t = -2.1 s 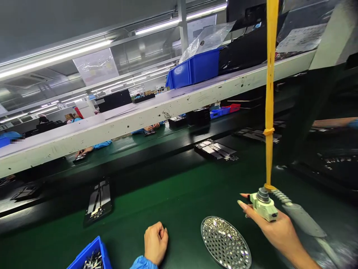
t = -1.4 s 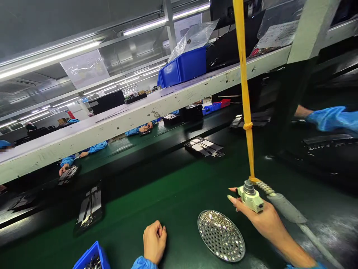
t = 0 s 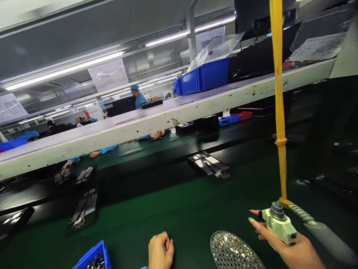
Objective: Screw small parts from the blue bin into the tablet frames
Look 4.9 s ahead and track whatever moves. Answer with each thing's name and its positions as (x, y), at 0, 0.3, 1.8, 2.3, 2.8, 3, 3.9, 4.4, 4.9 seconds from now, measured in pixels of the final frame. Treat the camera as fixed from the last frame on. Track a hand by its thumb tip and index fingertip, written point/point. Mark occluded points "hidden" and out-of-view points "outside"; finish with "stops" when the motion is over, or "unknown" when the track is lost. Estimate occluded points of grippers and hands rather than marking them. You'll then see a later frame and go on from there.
cream electric screwdriver: (278, 225) (278, 223) (268, 220) (263, 220) (267, 220) (286, 223) (235, 222) (233, 224) (232, 225)
black tablet frame with silver battery: (209, 164) (209, 164) (209, 164) (196, 170) (186, 173) (176, 192) outside stops
left hand: (169, 241)/(165, 249) (169, 241)/(164, 249) (170, 220)/(169, 226) (189, 176)/(183, 175) (175, 168)/(171, 168) (157, 190)/(155, 200) unknown
right hand: (250, 222)/(251, 216) (251, 221)/(251, 215) (245, 216)/(246, 213) (244, 218)/(244, 217) (246, 217)/(247, 214) (254, 217)/(257, 213) (221, 219)/(214, 221) stops

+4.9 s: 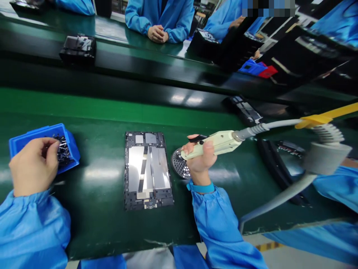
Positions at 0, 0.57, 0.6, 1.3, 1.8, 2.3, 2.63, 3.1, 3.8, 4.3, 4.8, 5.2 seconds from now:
cream electric screwdriver: (214, 144) (214, 144) (214, 144) (233, 153) (191, 225) (174, 226) (198, 231) (213, 182) (225, 145) (221, 144) (238, 157) (184, 127)
small thin black part: (58, 142) (97, 151) (100, 152) (116, 157) (118, 159) (155, 177) (166, 179) (165, 181) (162, 183) (160, 180) (128, 136) (133, 135)
left hand: (58, 145)/(57, 143) (92, 152)/(94, 153) (95, 153)/(96, 153) (112, 158)/(113, 155) (115, 160)/(119, 161) (150, 173)/(152, 175) (162, 178)/(162, 180) (160, 180)/(161, 182) (158, 180)/(159, 182) (156, 176)/(158, 180) (124, 133)/(124, 135) (129, 134)/(130, 135)
right hand: (208, 140)/(191, 139) (211, 139)/(193, 139) (210, 139)/(193, 139) (234, 151)/(203, 144) (209, 240)/(159, 200) (182, 243)/(152, 207) (227, 248)/(164, 202) unknown

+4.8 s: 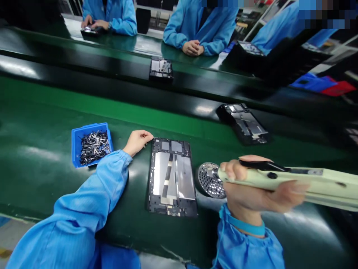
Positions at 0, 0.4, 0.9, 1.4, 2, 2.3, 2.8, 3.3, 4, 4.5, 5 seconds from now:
cream electric screwdriver: (291, 183) (228, 140) (176, 112) (173, 115) (301, 161) (327, 199) (314, 190) (286, 177) (281, 174) (340, 208) outside
black tablet frame with silver battery: (172, 176) (172, 176) (172, 176) (172, 176) (169, 175) (163, 161) (149, 98) (124, 93) stops
black tablet frame with silver battery: (246, 123) (246, 123) (246, 123) (246, 123) (246, 123) (246, 123) (246, 123) (246, 123) (246, 123) (206, 108) (190, 130)
left hand: (152, 136)/(152, 138) (155, 137)/(157, 139) (155, 138)/(158, 139) (155, 137)/(158, 139) (159, 150)/(162, 146) (173, 199)/(180, 180) (156, 116)/(157, 108) (171, 130)/(171, 128) (170, 130)/(171, 128) (184, 107)/(175, 111) unknown
right hand: (301, 184)/(241, 160) (224, 139)/(192, 134) (168, 106)/(159, 115) (163, 109)/(155, 118) (299, 158)/(245, 141) (322, 189)/(277, 171) (306, 181)/(264, 169) (279, 169)/(247, 160) (272, 166)/(241, 160) (338, 208)/(277, 175) outside/(293, 186)

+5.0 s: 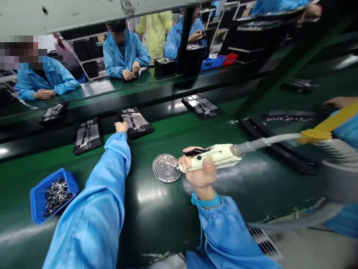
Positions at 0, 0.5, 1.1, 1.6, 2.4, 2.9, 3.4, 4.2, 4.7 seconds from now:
cream electric screwdriver: (211, 158) (198, 162) (121, 213) (122, 212) (143, 233) (156, 216) (179, 150) (177, 150) (140, 159)
black tablet frame with silver battery: (133, 143) (122, 174) (129, 188) (129, 188) (129, 188) (132, 185) (135, 190) stops
small thin black part: hidden hidden hidden hidden (150, 188) (146, 182) (118, 171) (111, 166) (116, 163)
right hand: (207, 156)/(186, 151) (198, 163)/(175, 159) (123, 224)/(118, 209) (121, 220)/(119, 211) (138, 238)/(127, 224) (145, 212)/(135, 208) (176, 148)/(167, 148) (174, 149)/(167, 150) (140, 159)/(135, 155)

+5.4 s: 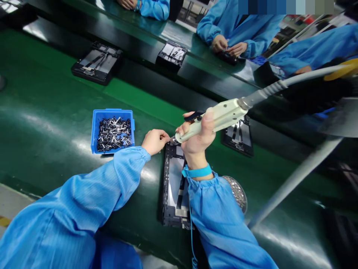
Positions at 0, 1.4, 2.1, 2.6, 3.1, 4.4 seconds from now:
cream electric screwdriver: (214, 120) (256, 140) outside outside outside (333, 224)
black tablet frame with silver battery: (180, 185) (195, 191) (210, 108) (215, 91) stops
black tablet frame with silver battery: (238, 134) (238, 134) (238, 134) (222, 113) hidden (193, 180)
left hand: (166, 140)/(169, 141) (163, 136)/(164, 135) (162, 122)/(171, 116) (195, 109)/(190, 103) unknown
right hand: (208, 109)/(186, 117) (260, 143)/(212, 123) outside/(342, 219) outside/(320, 213) outside/(321, 213) (331, 222)/(275, 192)

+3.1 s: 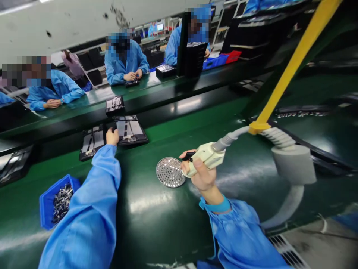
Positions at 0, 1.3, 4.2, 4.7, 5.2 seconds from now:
cream electric screwdriver: (205, 158) (187, 158) (191, 156) (193, 160) (141, 164)
small thin black part: hidden hidden hidden (117, 165) (125, 165)
right hand: (193, 158)/(184, 155) (182, 160)/(171, 159) (184, 156)/(175, 157) (190, 158)/(177, 157) (138, 159)/(135, 160)

